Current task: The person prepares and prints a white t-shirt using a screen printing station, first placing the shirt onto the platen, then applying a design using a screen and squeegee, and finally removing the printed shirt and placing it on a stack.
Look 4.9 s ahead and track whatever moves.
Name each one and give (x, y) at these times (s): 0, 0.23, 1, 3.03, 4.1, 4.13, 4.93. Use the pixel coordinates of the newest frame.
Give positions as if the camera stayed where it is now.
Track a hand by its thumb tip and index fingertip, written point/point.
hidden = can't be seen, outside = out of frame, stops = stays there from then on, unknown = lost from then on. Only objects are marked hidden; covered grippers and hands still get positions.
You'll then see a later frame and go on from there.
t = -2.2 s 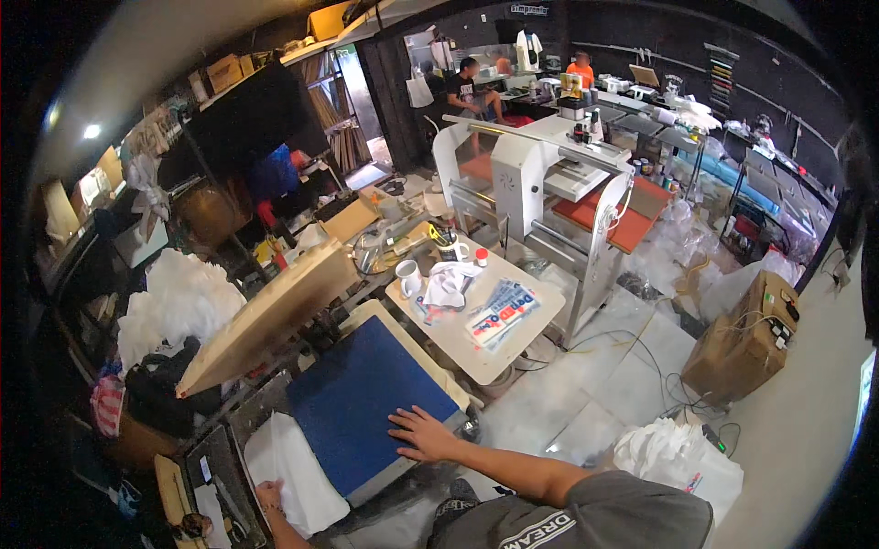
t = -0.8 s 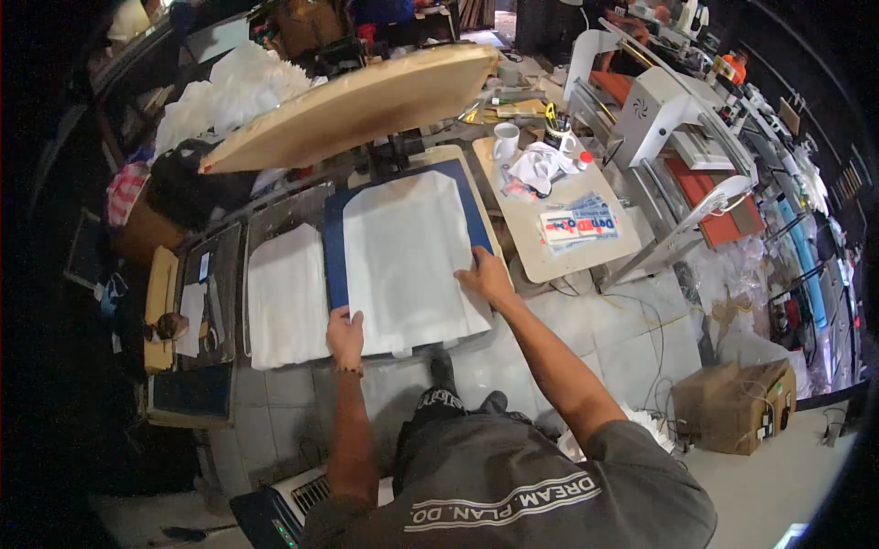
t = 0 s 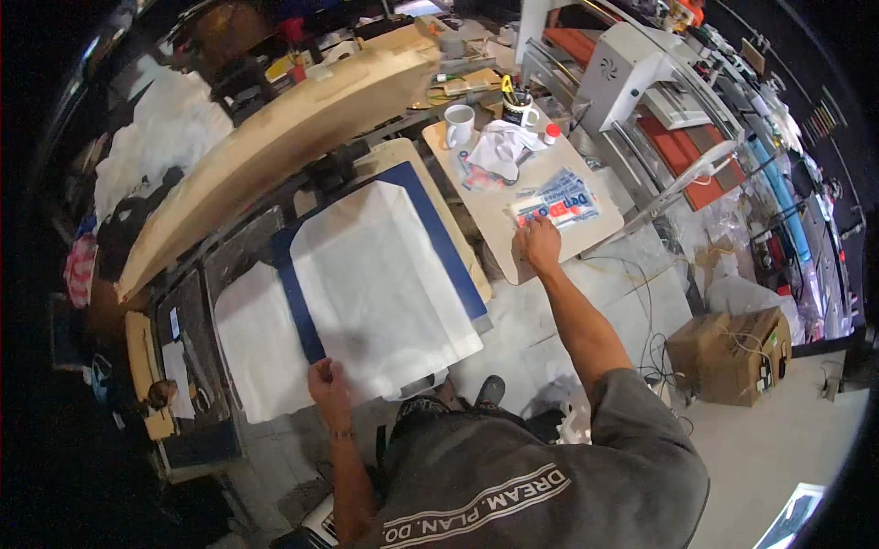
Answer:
clear logo transfer film: (554, 210) (553, 206) (462, 234) hidden hidden hidden hidden
red heat press lid with lever handle: (275, 154) (275, 154) (275, 154) (444, 316) (407, 277) (406, 279) (433, 277)
left hand: (336, 361)/(332, 361) (337, 356)/(332, 355) (360, 331)/(352, 319) (372, 448)/(334, 426) (506, 399)/(499, 373) (510, 397)/(505, 369) (509, 377)/(513, 345)
right hand: (521, 231)/(530, 222) (528, 225)/(534, 227) (445, 253)/(441, 239) (507, 302)/(509, 297) (393, 413)/(392, 393) (393, 413)/(392, 393) (389, 397)/(393, 372)

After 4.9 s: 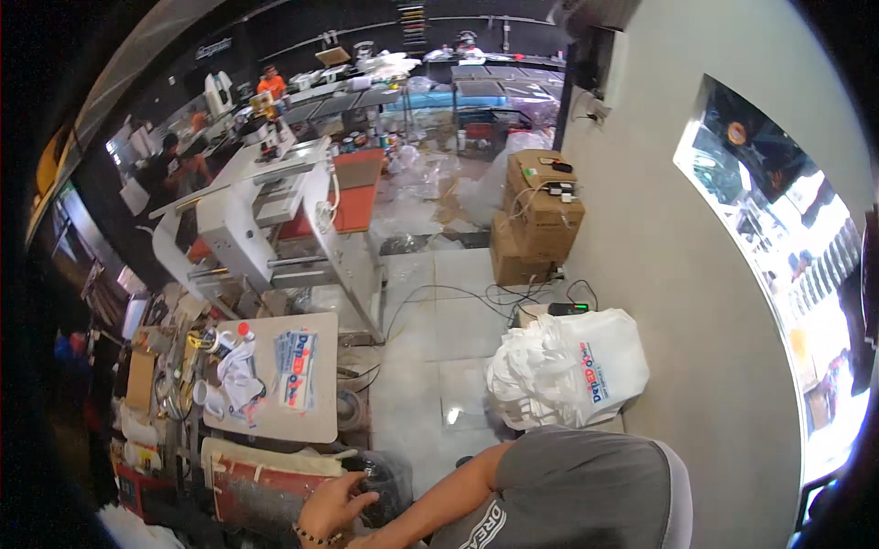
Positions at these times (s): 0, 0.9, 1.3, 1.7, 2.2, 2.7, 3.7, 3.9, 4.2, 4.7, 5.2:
red heat press lid with lever handle: (268, 511) (263, 493) outside (277, 545) (279, 544) outside outside outside (284, 546) (280, 543) (280, 540)
left hand: (377, 498)/(361, 478) (365, 500)/(351, 495) (330, 519)/(313, 501) (274, 543)/(252, 543) (256, 538)/outside (252, 541)/outside (255, 537)/(252, 543) (253, 539)/(250, 546) (256, 540)/(255, 547) stops

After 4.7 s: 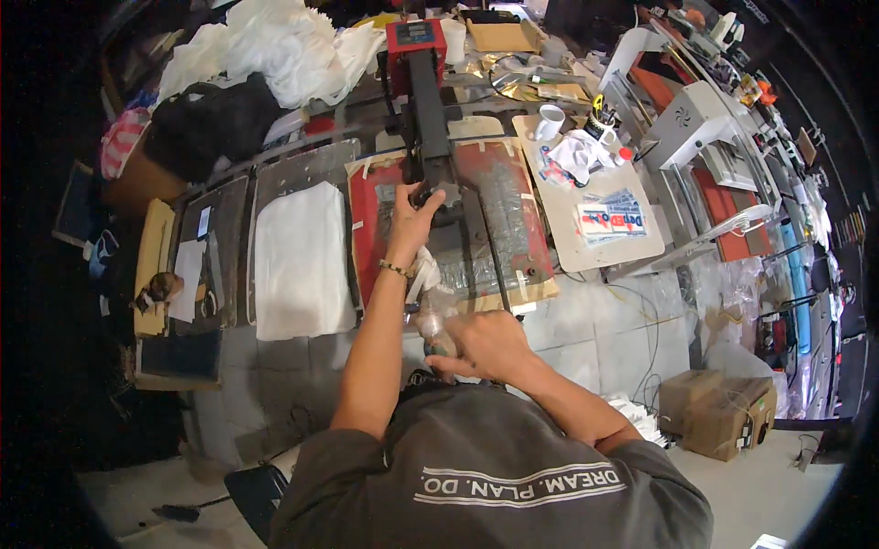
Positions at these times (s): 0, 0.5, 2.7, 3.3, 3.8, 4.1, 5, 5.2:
white fabric tote bag: hidden hidden (449, 228) (449, 228) (449, 228) (449, 228) (460, 239) (545, 264)
clear logo transfer film: hidden hidden (455, 225) (461, 226) (463, 238) (479, 243) hidden hidden
red heat press lid with lever handle: (449, 224) (452, 223) (431, 78) (435, 72) stops
left hand: (443, 194)/(423, 193) (443, 196)/(421, 191) (405, 229)/(396, 215) (420, 234)/(418, 234) (463, 270)/(462, 267) (475, 282)/(476, 280) (474, 327)/(483, 327) (501, 329)/(492, 319)
right hand: (433, 361)/(461, 333) (433, 361)/(461, 335) outside (475, 254)/(479, 232) (474, 254)/(478, 231) (501, 240)/(500, 228) (494, 219)/(505, 218) (569, 278)/(575, 285)

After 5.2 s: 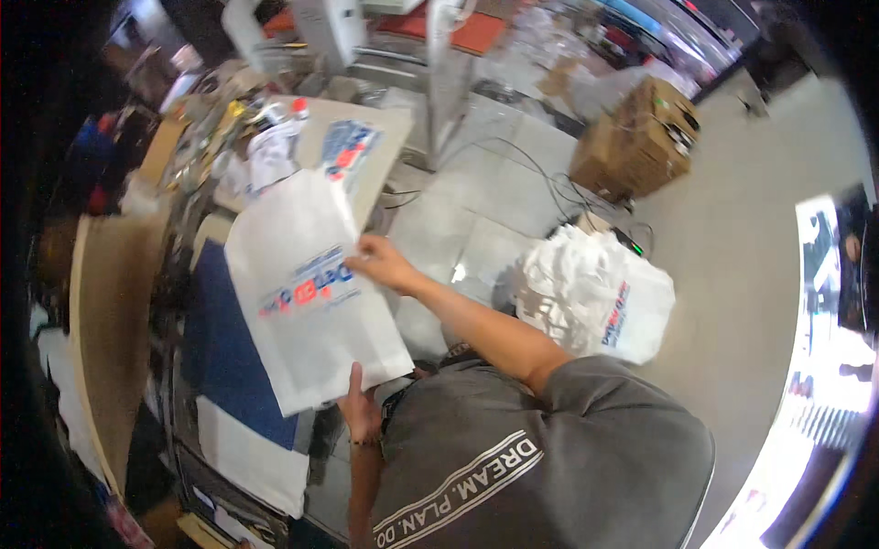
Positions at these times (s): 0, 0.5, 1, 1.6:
white fabric tote bag: (313, 291) (641, 277) (615, 303) (620, 307)
left hand: (353, 363)/(349, 354) (588, 299)/(583, 282) (463, 313)/(459, 302) (426, 306)/(423, 304)
right hand: (347, 265)/(359, 259) (637, 314)/(647, 315) (585, 334)/(600, 357) (582, 320)/(592, 340)

